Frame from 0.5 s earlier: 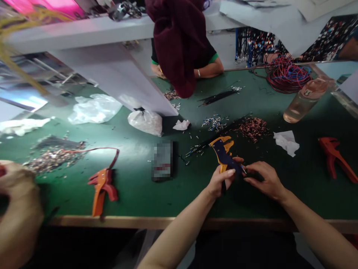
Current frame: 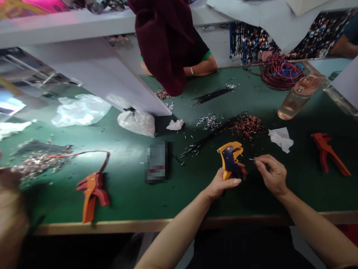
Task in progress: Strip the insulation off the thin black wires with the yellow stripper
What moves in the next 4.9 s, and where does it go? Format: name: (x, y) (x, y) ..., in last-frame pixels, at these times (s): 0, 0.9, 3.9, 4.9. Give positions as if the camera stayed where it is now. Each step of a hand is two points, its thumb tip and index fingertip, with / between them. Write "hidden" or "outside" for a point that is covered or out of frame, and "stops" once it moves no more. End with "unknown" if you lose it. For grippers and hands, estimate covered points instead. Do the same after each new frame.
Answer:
yellow and navy wire stripper: (230, 160) (233, 162) (190, 147) (161, 154)
thin black wire with blue and white tips: (255, 159) (247, 168) hidden hidden
crumpled white tissue: (281, 139) (281, 139) (281, 139) (241, 145)
left hand: (240, 183)/(244, 167) (245, 182)/(243, 177) (210, 152)/(206, 146) (189, 157)/(184, 151)
right hand: (256, 161)/(252, 164) (249, 167)/(246, 171) (294, 155)/(287, 146) (242, 144)/(238, 145)

